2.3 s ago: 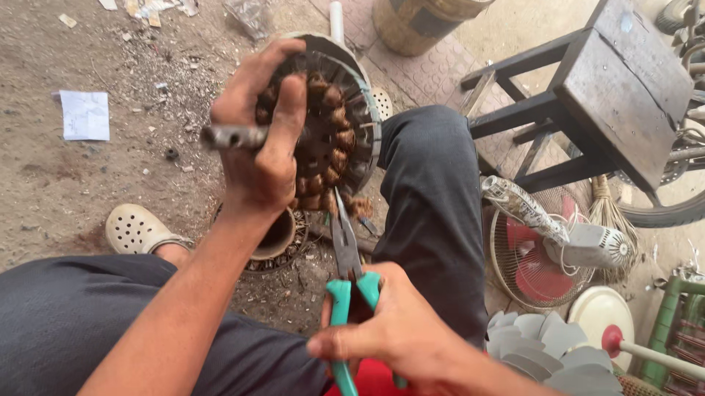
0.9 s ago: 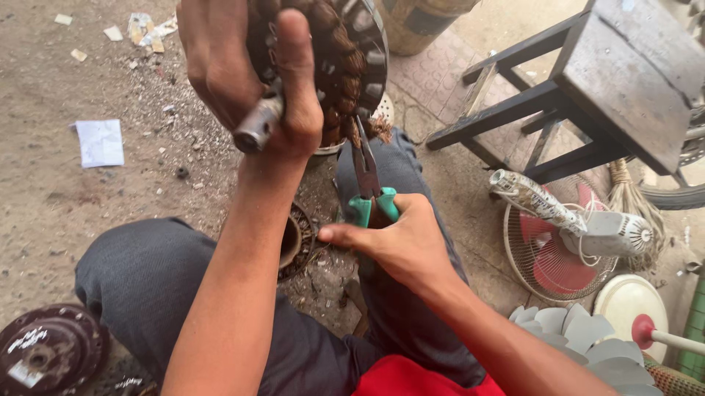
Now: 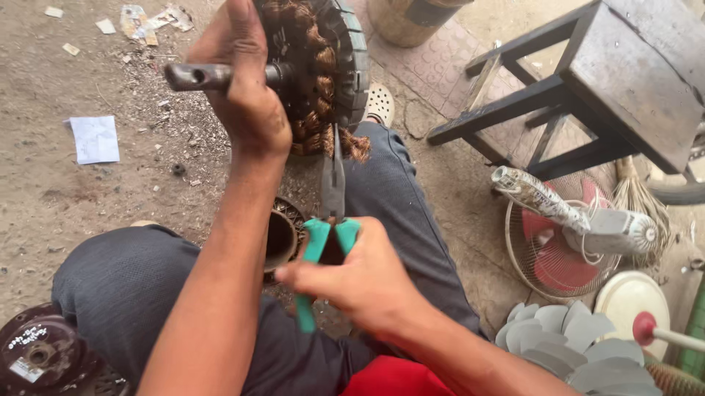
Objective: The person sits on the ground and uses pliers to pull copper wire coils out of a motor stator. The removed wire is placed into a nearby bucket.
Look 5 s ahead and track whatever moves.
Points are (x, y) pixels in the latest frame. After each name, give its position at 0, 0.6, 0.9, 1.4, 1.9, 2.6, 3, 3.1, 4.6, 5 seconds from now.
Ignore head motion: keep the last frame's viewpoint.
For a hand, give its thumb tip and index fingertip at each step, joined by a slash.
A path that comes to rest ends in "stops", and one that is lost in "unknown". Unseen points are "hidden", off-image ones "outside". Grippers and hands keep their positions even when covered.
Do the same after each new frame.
motor stator with copper coils and shaft: (306, 73) (312, 88) (295, 96) (257, 64) (222, 89) (269, 96) (269, 84) (275, 89) (291, 110) (308, 126)
green-handled needle-nose pliers: (333, 218) (384, 176) (377, 131) (416, 175) (354, 267) (344, 180) (355, 179) (353, 177) (398, 198) (379, 220)
clump of copper wire: (352, 145) (353, 122) (322, 125) (269, 101) (138, 160) (216, 165) (235, 158) (228, 158) (236, 176) (239, 178)
left hand: (243, 10)/(282, 49) (292, 22)/(294, 58) (269, 27)/(275, 59) outside/(232, 10) outside outside outside (176, 8)/outside outside/(310, 27) (274, 26)/(328, 44)
right hand: (281, 274)/(291, 271) (395, 213)/(374, 179) (425, 142)/(413, 127) (435, 213)/(403, 182) (358, 294)/(325, 264) (344, 201)/(350, 156) (349, 196)/(367, 161) (345, 193)/(364, 161) (391, 223)/(421, 212) (379, 263)/(396, 283)

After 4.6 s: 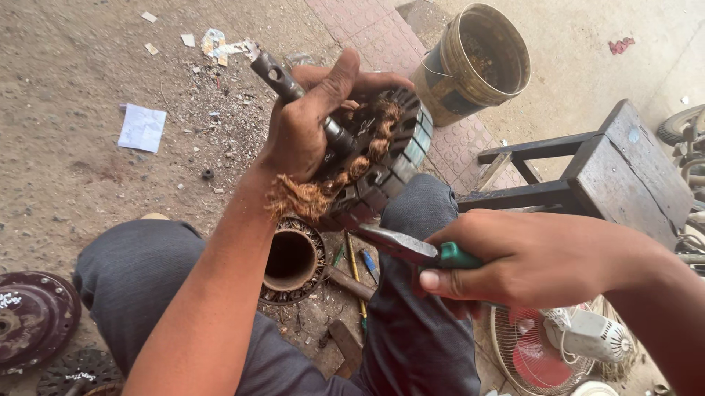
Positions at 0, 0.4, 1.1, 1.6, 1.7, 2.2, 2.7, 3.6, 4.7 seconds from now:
motor stator with copper coils and shaft: (363, 154) (369, 169) (358, 156) (338, 141) (344, 142) (333, 139) (349, 140) (376, 150) (372, 167)
green-handled needle-nose pliers: (432, 254) (421, 274) (397, 265) (368, 306) (379, 301) (349, 320) (378, 310) (423, 249) (454, 246)
clump of copper wire: (297, 199) (294, 200) (350, 193) (338, 161) (349, 170) (322, 156) (355, 136) (385, 195) (386, 199)
left hand: (347, 54)/(399, 90) (369, 82)/(406, 106) (315, 92)/(360, 107) (288, 75)/(323, 92) (290, 73)/(325, 85) (269, 62)/(325, 83) (295, 55)/(343, 94) (352, 80)/(353, 95) (379, 90)/(351, 148)
right hand: (425, 278)/(447, 273) (417, 315)/(423, 338) (396, 284)/(350, 280) (360, 316)/(341, 311) (356, 319)/(337, 313) (353, 321)/(338, 308) (389, 329)/(376, 303) (436, 278)/(438, 237) (447, 291)/(425, 254)

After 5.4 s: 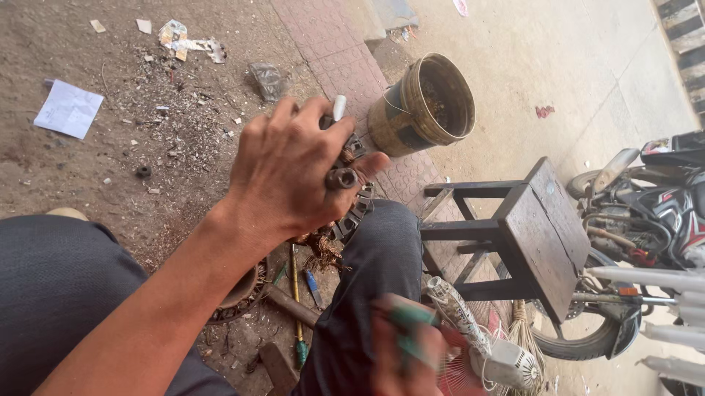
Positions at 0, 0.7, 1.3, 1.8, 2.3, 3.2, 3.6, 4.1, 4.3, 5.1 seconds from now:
motor stator with copper coils and shaft: (336, 198) (341, 180) (339, 187) (341, 183) (343, 183) (342, 176) (295, 135) (314, 145) (319, 147) (297, 140)
green-handled needle-nose pliers: (408, 321) (392, 330) (357, 320) (302, 379) (321, 356) (328, 362) (320, 362) (337, 318) (330, 302) (295, 349)
clump of copper wire: (324, 256) (322, 259) (315, 274) (317, 290) (333, 307) (328, 296) (300, 248) (311, 217) (314, 225) (262, 234)
left hand: (386, 165)/(339, 133) (383, 179)/(326, 130) (380, 193)/(347, 115) (315, 156)/(357, 84) (272, 221)/(332, 77) (265, 212)/(325, 71) (215, 85)/(258, 32) (234, 52)/(300, 71) (242, 56)/(307, 72) (213, 65)/(281, 33)
right hand: (387, 321)/(393, 301) (357, 314)/(359, 301) (339, 326)/(337, 311) (309, 379)/(280, 364) (327, 360)/(296, 340) (345, 374)/(302, 359) (342, 385)/(281, 368) (375, 387)/(289, 322) (359, 381)/(290, 311) outside/(299, 352)

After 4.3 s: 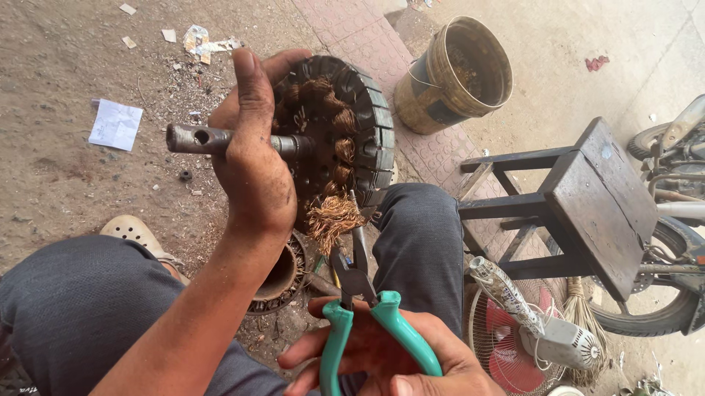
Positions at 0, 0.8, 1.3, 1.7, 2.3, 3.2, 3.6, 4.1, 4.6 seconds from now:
motor stator with copper coils and shaft: (327, 141) (303, 138) (299, 128) (330, 125) (332, 169) (348, 177) (353, 199) (350, 168) (319, 145)
green-handled needle-nose pliers: (357, 295) (328, 344) (337, 248) (375, 269) (389, 251) (409, 306) (412, 311) (431, 275) (404, 213)
clump of copper wire: (333, 220) (282, 235) (303, 147) (329, 188) (319, 233) (337, 265) (336, 268) (356, 242) (343, 198)
left hand: (235, 63)/(306, 65) (209, 76)/(271, 30) (244, 96)/(270, 65) (313, 84)/(303, 32) (353, 153)/(325, 95) (297, 201)/(299, 72) (384, 238)/(325, 101) (399, 203)/(309, 48) (343, 139)/(276, 67)
right hand: (392, 372)/(321, 306) (394, 386)/(332, 346) (371, 354)/(333, 317) (400, 359)/(368, 313) (443, 284)/(424, 261) (469, 391)/(394, 340) (447, 375)/(402, 312) (453, 312)/(456, 295) (431, 252)/(427, 225)

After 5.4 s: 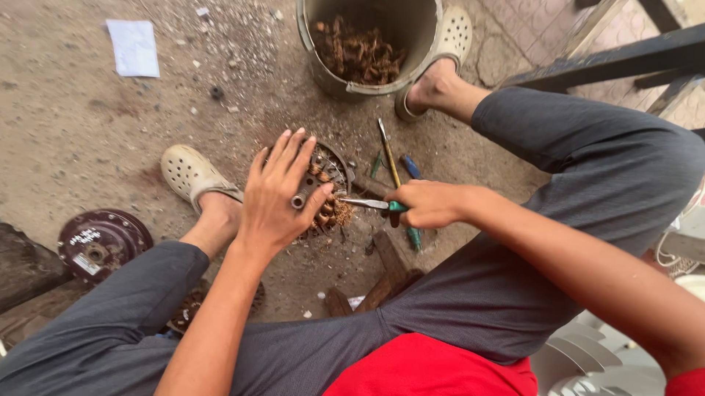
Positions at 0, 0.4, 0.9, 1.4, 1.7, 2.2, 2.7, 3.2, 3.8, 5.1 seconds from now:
motor stator with copper coils and shaft: (312, 189) (309, 175) (309, 174) (310, 182) (313, 182) (319, 182) (304, 187) (308, 181) (306, 194) (316, 177)
green-handled needle-nose pliers: (388, 206) (390, 198) (386, 199) (387, 208) (384, 206) (381, 190) (392, 198) (395, 207) (381, 206) (377, 174)
clump of copper wire: (342, 212) (342, 205) (339, 203) (340, 211) (343, 224) (347, 203) (346, 200) (351, 213) (340, 205) (349, 187)
left hand: (329, 186)/(308, 138) (330, 173)/(310, 136) (327, 176)/(311, 139) (332, 198)/(337, 143) (336, 193)/(348, 152) (333, 178)/(345, 145) (328, 183)/(335, 148) (327, 182)/(335, 150) (323, 184)/(329, 141) (316, 162)/(315, 130)
right hand: (406, 222)/(396, 218) (390, 208)/(398, 234) (384, 214)/(382, 237) (403, 231)/(407, 236) (401, 222)/(409, 211) (393, 197)/(394, 180) (392, 214)/(383, 236) (400, 230)/(401, 228) (379, 222)/(390, 212) (385, 184)/(387, 175)

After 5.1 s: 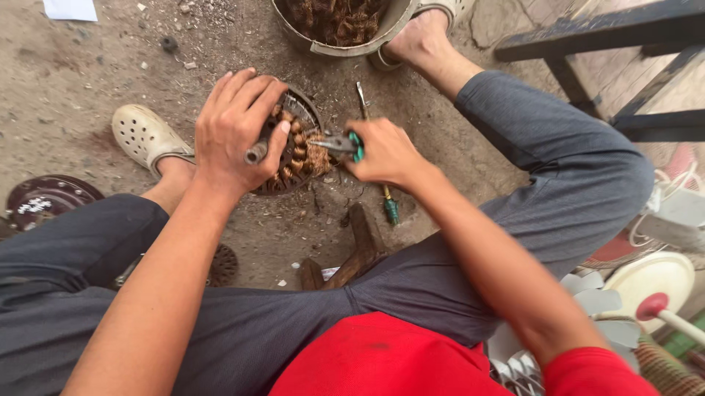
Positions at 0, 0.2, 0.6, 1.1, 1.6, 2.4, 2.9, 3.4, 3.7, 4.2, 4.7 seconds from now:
motor stator with copper coils and shaft: (275, 143) (276, 151) (277, 166) (280, 167) (283, 159) stops
green-handled needle-nose pliers: (348, 145) (361, 161) (357, 194) (359, 208) (402, 174) (414, 81) (402, 85) (374, 104) (374, 123) (407, 60) (447, 26)
clump of copper wire: (317, 157) (313, 165) (306, 180) (317, 196) (387, 137) (385, 54) (393, 37) (380, 51) (364, 52) outside outside
left hand: (277, 126)/(276, 89) (279, 134)/(276, 95) (285, 151)/(282, 112) (290, 145)/(294, 109) (287, 144)/(288, 109) (281, 142)/(283, 107) (298, 150)/(280, 101) (272, 221)/(206, 172) (393, 70)/outside outside outside
right hand: (357, 156)/(360, 147) (375, 193)/(366, 169) (404, 190)/(331, 199) (372, 227)/(361, 206) (401, 199)/(398, 187) (420, 101)/(429, 60) (404, 112)/(400, 113) (382, 156)/(365, 114) (389, 170)/(363, 125) (413, 114)/(401, 68) (451, 70)/(435, 47)

